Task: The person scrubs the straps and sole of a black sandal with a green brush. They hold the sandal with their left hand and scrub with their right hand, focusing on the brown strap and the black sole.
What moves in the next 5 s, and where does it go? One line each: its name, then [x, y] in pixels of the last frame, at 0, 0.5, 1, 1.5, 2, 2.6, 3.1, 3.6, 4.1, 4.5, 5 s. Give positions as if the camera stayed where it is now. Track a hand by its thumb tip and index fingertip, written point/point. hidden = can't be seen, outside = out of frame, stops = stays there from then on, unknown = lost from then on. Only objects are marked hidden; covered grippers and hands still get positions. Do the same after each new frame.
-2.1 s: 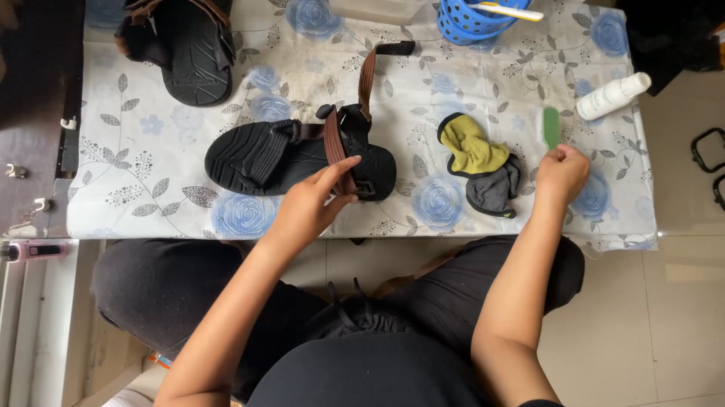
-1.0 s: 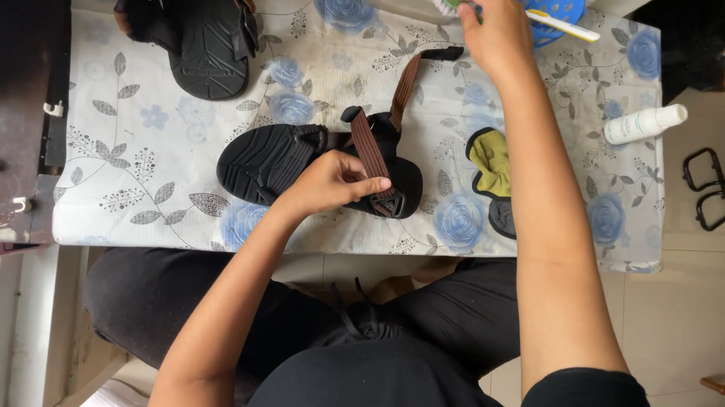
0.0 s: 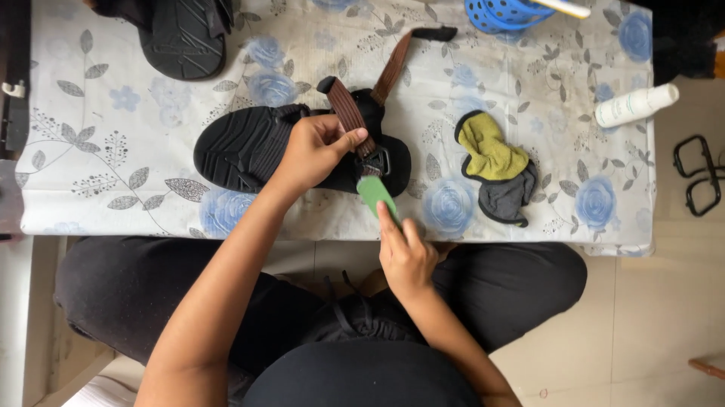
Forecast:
green scrub brush: [382, 205] [372, 174] [373, 198] [381, 210] [400, 170] [390, 190] [381, 197] [383, 175] [380, 150] [383, 150] [387, 163]
left hand: [361, 131]/[348, 149] [362, 128]/[350, 148] [361, 129]/[349, 147] [366, 129]/[355, 148] [366, 121]/[359, 140] [355, 125]/[349, 112] [365, 128]/[364, 126] [374, 148]/[368, 129] [353, 137]/[350, 124] [355, 138]/[352, 130] [353, 139]/[349, 134]
right hand: [385, 225]/[377, 205] [376, 195]/[367, 174] [375, 220]/[366, 199] [385, 227]/[376, 208] [404, 194]/[401, 172] [391, 218]/[390, 194] [382, 224]/[378, 201] [382, 199]/[380, 176] [378, 177]/[379, 152] [386, 173]/[382, 150] [394, 189]/[385, 163]

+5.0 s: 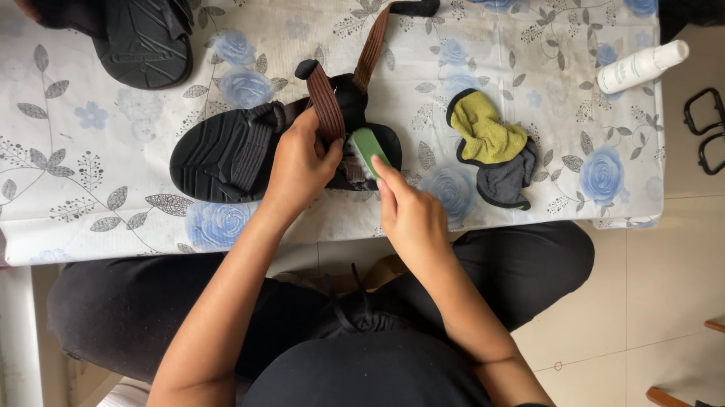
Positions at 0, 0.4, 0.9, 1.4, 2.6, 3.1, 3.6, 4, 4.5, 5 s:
green scrub brush: [374, 159] [379, 152] [384, 183] [383, 177] [368, 145] [366, 189] [364, 211] [371, 201] [375, 204] [378, 196]
left hand: [336, 137]/[331, 132] [336, 138]/[332, 132] [342, 137]/[336, 116] [350, 147]/[349, 128] [333, 140]/[329, 123] [329, 138]/[322, 116] [336, 130]/[329, 131] [327, 124]/[326, 127] stops
right hand: [383, 186]/[372, 160] [383, 180]/[375, 153] [392, 212]/[381, 183] [414, 184]/[406, 156] [373, 171]/[367, 148] [369, 218]/[362, 191] [368, 238]/[358, 214] [374, 227]/[364, 204] [377, 229]/[371, 203] [381, 225]/[373, 198]

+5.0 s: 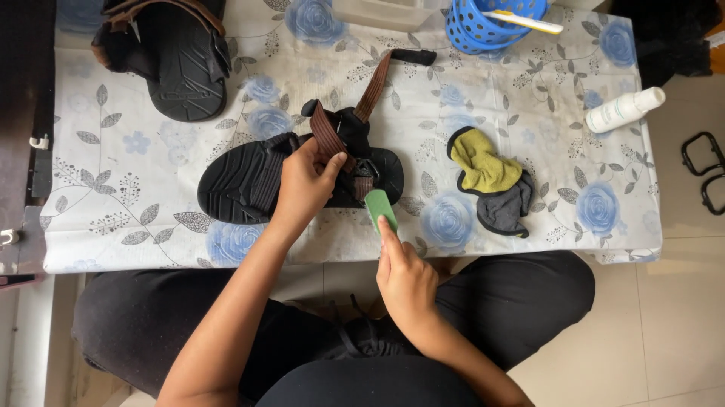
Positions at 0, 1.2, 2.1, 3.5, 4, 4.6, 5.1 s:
green scrub brush: [384, 218] [364, 185] [360, 200] [366, 173] [371, 177] [377, 224] [370, 230]
right hand: [388, 245]/[379, 219] [367, 211]/[361, 187] [365, 225]/[357, 203] [369, 199]/[367, 175] [372, 203]/[371, 179] [379, 250]/[378, 225] [372, 257]/[370, 232]

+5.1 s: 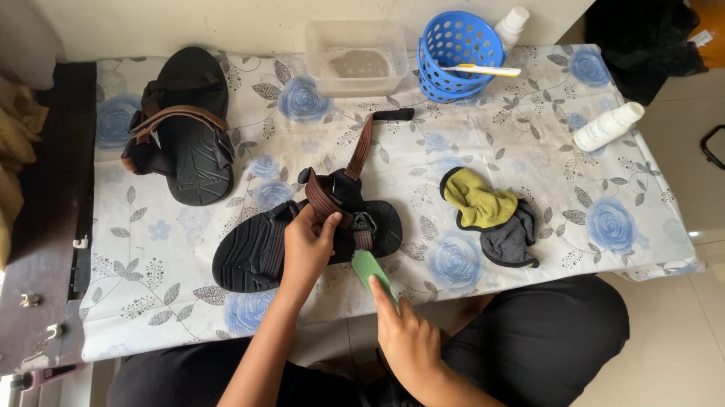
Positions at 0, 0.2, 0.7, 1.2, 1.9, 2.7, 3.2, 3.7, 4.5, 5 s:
green scrub brush: [374, 278] [366, 229] [368, 217] [369, 214] [376, 259] [383, 271] [380, 254] [375, 231] [415, 198] [364, 64]
right hand: [380, 305]/[373, 279] [370, 255]/[364, 231] [372, 239]/[367, 216] [372, 236]/[369, 212] [389, 283]/[373, 259] [407, 295]/[382, 270] [392, 278]/[376, 259] [389, 251]/[375, 234] [426, 223]/[414, 199] [385, 66]/[368, 66]

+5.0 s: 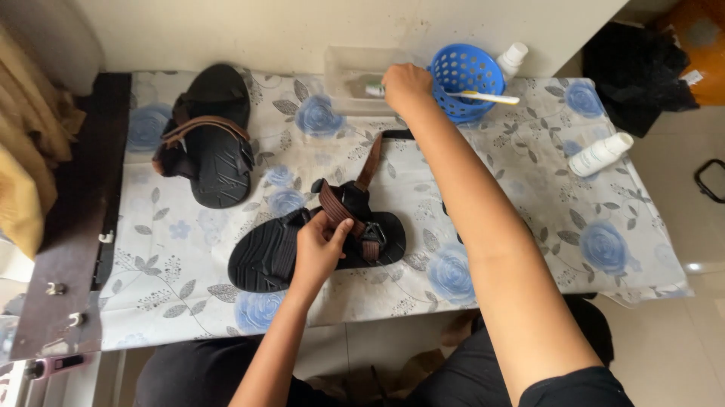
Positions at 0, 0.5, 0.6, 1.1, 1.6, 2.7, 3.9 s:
green scrub brush: [379, 90] [393, 90] [401, 89] [401, 247] [398, 261] [388, 288] [388, 285]
right hand: [399, 94]/[383, 92] [400, 95]/[400, 95] [410, 98]/[410, 96] [422, 255]/[413, 248] [413, 287]/[402, 274] [404, 314]/[392, 301] [407, 308]/[393, 296]

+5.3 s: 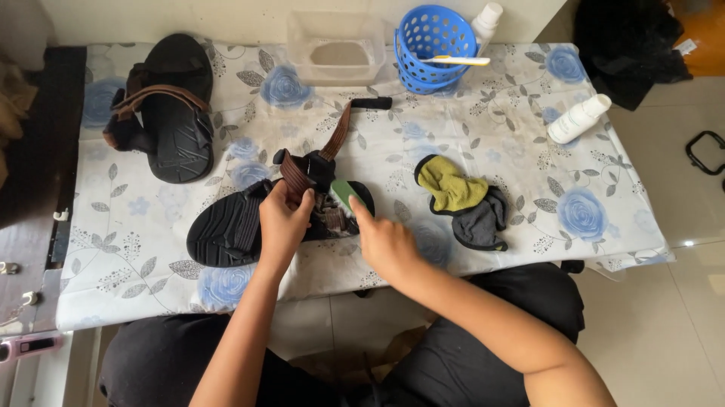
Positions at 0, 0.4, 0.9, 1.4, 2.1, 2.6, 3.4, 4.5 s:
green scrub brush: [348, 200] [348, 202] [347, 209] [335, 200] [337, 231] [348, 195] [346, 208] [348, 208]
right hand: [364, 231]/[350, 201] [366, 234]/[349, 203] [363, 244]/[350, 216] [352, 233]/[335, 203] [356, 258]/[330, 235] [360, 228]/[344, 198] [358, 241]/[340, 210] [367, 243]/[344, 209]

